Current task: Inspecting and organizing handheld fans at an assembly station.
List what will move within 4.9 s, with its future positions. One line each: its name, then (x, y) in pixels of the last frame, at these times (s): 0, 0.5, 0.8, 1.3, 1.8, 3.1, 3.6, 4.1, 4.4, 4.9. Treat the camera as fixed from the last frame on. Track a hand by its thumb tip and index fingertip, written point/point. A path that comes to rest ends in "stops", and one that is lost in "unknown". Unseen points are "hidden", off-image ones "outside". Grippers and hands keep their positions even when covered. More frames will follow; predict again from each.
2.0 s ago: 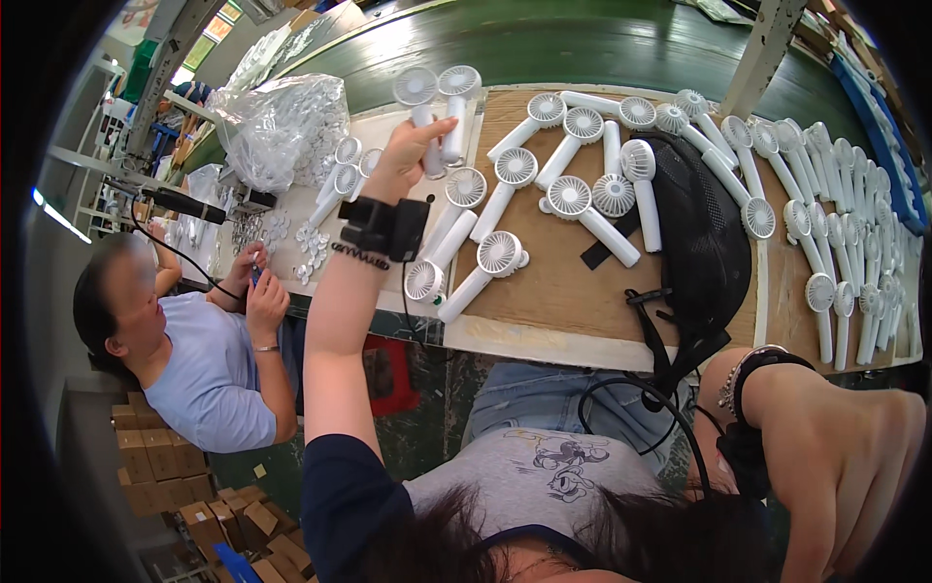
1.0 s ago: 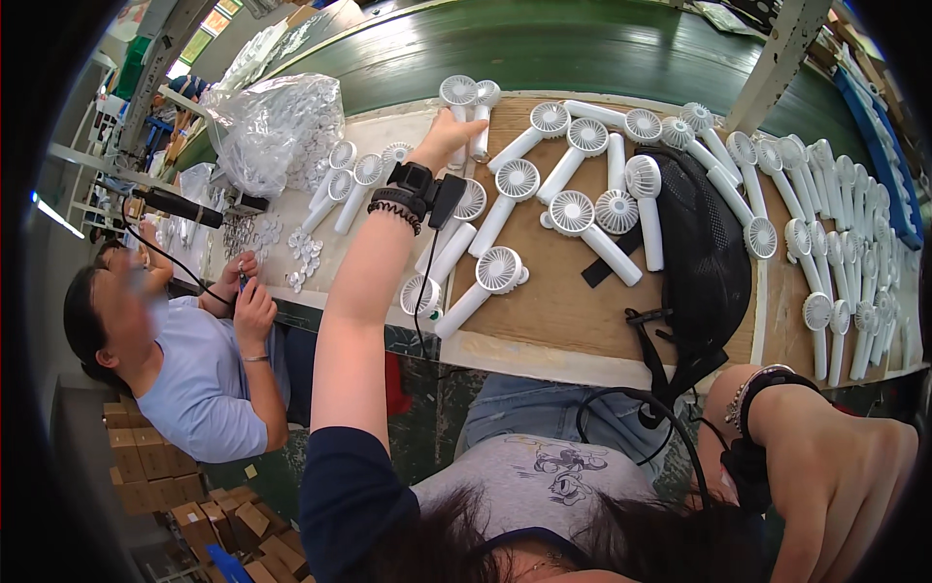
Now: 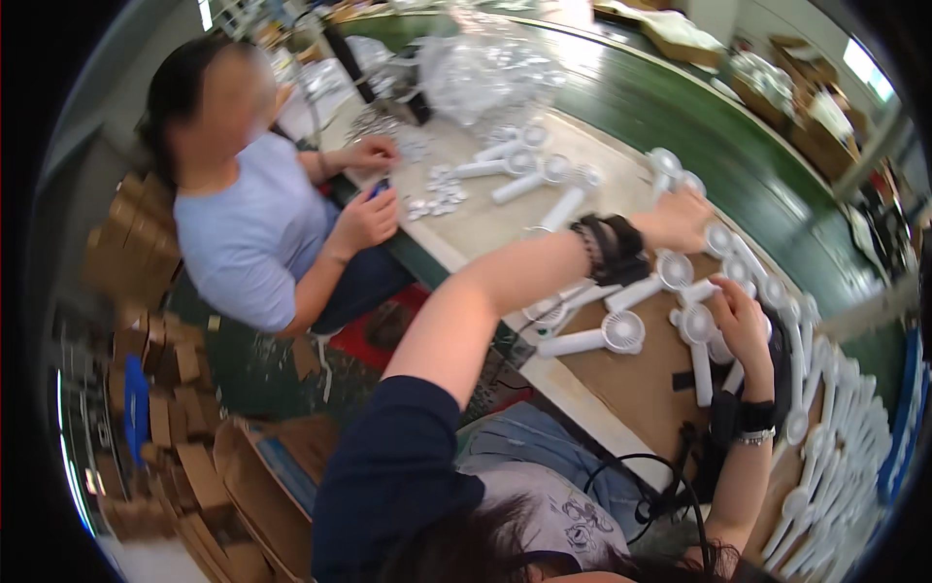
white handheld fan: (714, 240) (712, 237) (726, 216) (726, 238) (680, 315) (699, 322) (693, 319) stops
white handheld fan: (719, 281) (724, 271) (748, 261) (771, 292) (740, 326) (719, 339) stops
left hand: (697, 233)/(692, 213) (698, 248)/(706, 219) (723, 240)/(721, 207) (731, 262)/(731, 247) (673, 322)/(688, 307) (653, 329)/(666, 316) (651, 325)/(664, 312) stops
right hand: (717, 292)/(715, 284) (702, 270)/(710, 270) (726, 269)/(732, 261) (763, 315)/(783, 287) (733, 346)/(727, 325) (714, 353)/(708, 332) stops

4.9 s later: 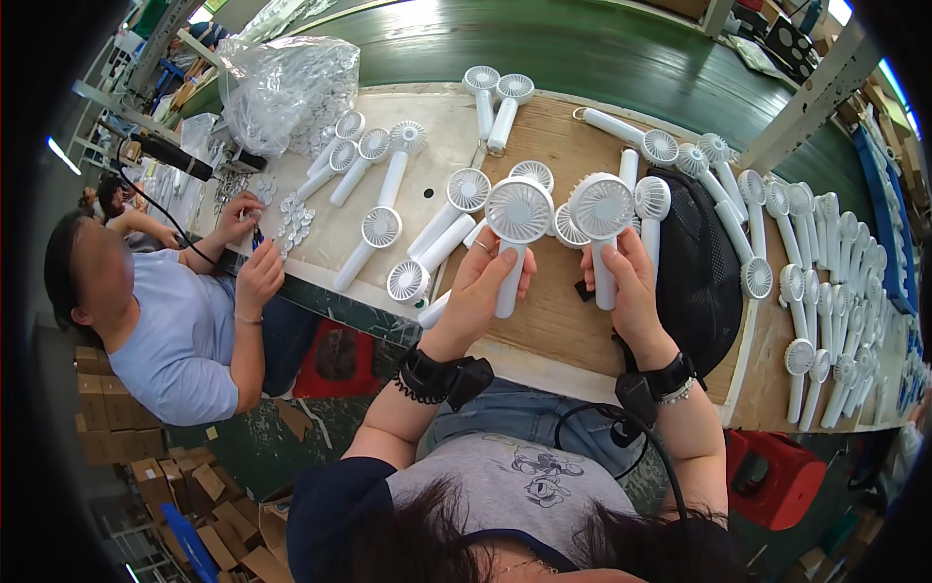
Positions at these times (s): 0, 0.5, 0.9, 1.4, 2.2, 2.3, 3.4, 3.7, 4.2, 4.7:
white handheld fan: (513, 242) (514, 242) (510, 240) (514, 238) (506, 239) (507, 239) (482, 226) stops
white handheld fan: (603, 238) (601, 241) (603, 238) (607, 238) (604, 238) (605, 238) (590, 220) stops
left hand: (514, 251)/(523, 227) (515, 251)/(522, 226) (511, 245)/(516, 225) (516, 248)/(526, 225) (509, 245)/(515, 229) (507, 245)/(515, 230) (481, 230)/(498, 212) stops
right hand: (607, 247)/(593, 230) (604, 250)/(592, 230) (608, 249)/(595, 231) (609, 249)/(596, 231) (606, 247)/(594, 229) (607, 247)/(594, 229) (593, 233)/(585, 220) (588, 231)/(582, 219) stops

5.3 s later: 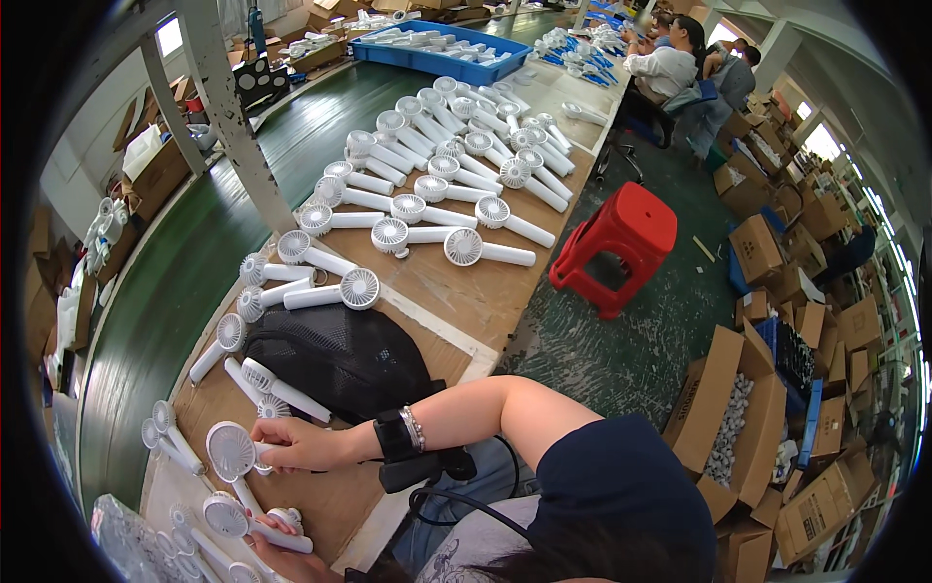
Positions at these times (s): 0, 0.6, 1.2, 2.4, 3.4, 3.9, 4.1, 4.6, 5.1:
white handheld fan: (250, 525) (244, 520) (231, 522) outside (247, 563) (253, 561) (261, 556) outside hidden
white handheld fan: (253, 453) (250, 451) (251, 455) (244, 470) (241, 485) (246, 533) (251, 537) (254, 582) outside
left hand: (255, 531)/(248, 510) (253, 526)/(248, 501) (269, 521)/(257, 503) (244, 549)/(250, 532) (283, 524)/(264, 515) (273, 526)/(255, 511) (284, 524)/(262, 509) (282, 547)/(264, 528) outside
right hand: (261, 459)/(258, 454) (264, 460)/(251, 452) (275, 459)/(261, 449) (271, 430)/(263, 457) (291, 476)/(269, 460) (303, 529)/(269, 502) (311, 537)/(273, 508) (310, 560)/(257, 543) outside

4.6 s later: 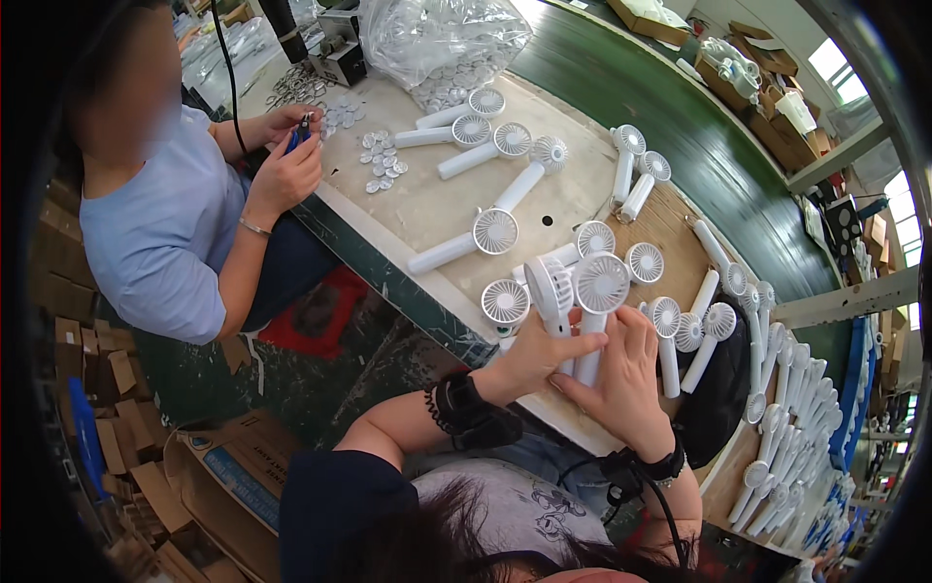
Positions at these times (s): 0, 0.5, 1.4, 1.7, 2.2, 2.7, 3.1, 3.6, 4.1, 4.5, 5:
white handheld fan: (555, 313) (459, 198) (483, 190) (504, 186) stops
white handheld fan: (594, 312) (459, 183) (469, 163) (474, 161) (472, 169) stops
white handheld fan: (470, 240) (472, 240) (541, 292) stops
white handheld fan: (533, 171) (533, 171) (533, 171) (533, 171) (533, 171) (542, 179) (619, 238) (652, 265) (632, 263) stops
left hand: (603, 341)/(605, 308) (462, 208)/(461, 160) (483, 183)/(471, 143) (484, 187)/(468, 128) (499, 219)/(504, 187) (510, 204)/(501, 178) (537, 236)/(558, 271) (534, 275)/(549, 281) (474, 282)/(477, 275) (479, 289)/(482, 281) (481, 291)/(484, 286)
right hand: (576, 365)/(609, 309) (485, 305)/(475, 255) (534, 339)/(527, 324) (536, 341)/(525, 320) (534, 346)/(523, 323) (542, 340)/(525, 312) (600, 279)/(606, 231) (648, 275)/(632, 237) (630, 277)/(614, 247) stops

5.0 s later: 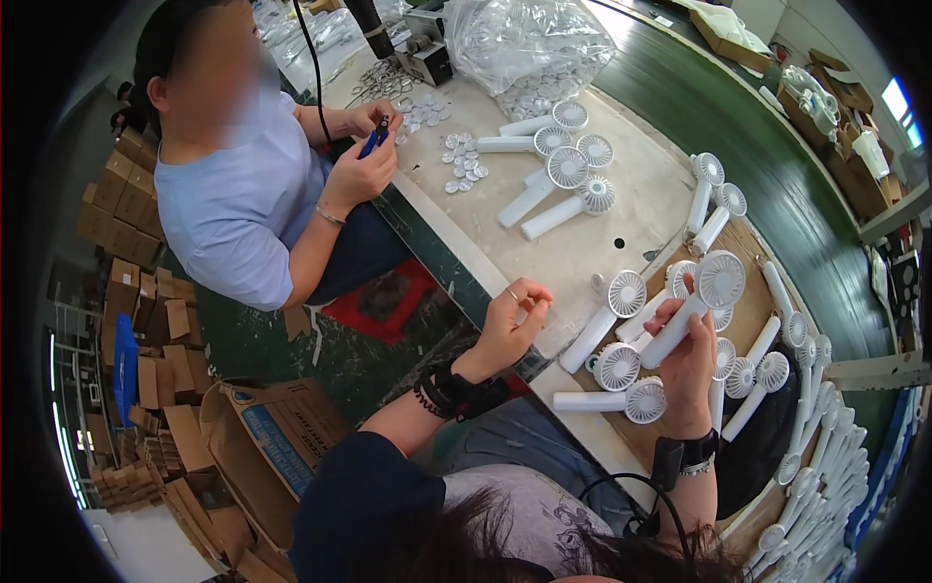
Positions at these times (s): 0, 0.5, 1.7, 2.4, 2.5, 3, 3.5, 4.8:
white handheld fan: (698, 303) (688, 307) (669, 295) (668, 290) stops
left hand: (543, 306)/(546, 301) (540, 306)/(543, 304) (522, 291)/(525, 293) (521, 283)/(525, 282) stops
right hand: (696, 313)/(684, 277) (687, 317)/(672, 280) (666, 300)/(650, 295) (668, 297)/(656, 283) (668, 296)/(655, 282) (668, 295)/(655, 282) stops

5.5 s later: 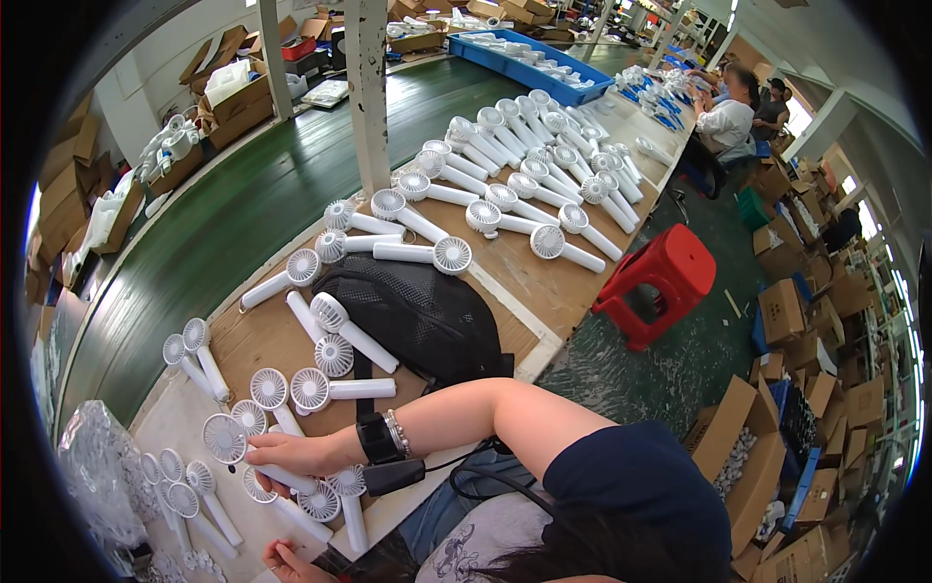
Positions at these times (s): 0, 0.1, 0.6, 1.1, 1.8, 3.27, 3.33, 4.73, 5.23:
white handheld fan: (252, 453) (251, 453) (253, 452) (253, 449) (253, 450) (255, 452) (256, 452) (260, 440) (255, 434)
right hand: (248, 455)/(246, 463) (249, 455)/(246, 463) (252, 455)/(248, 461) (252, 453)/(248, 460) (255, 454)/(247, 457) (253, 454)/(248, 460) (252, 454)/(247, 460) (264, 439)/(257, 451) (255, 425)/(243, 446)

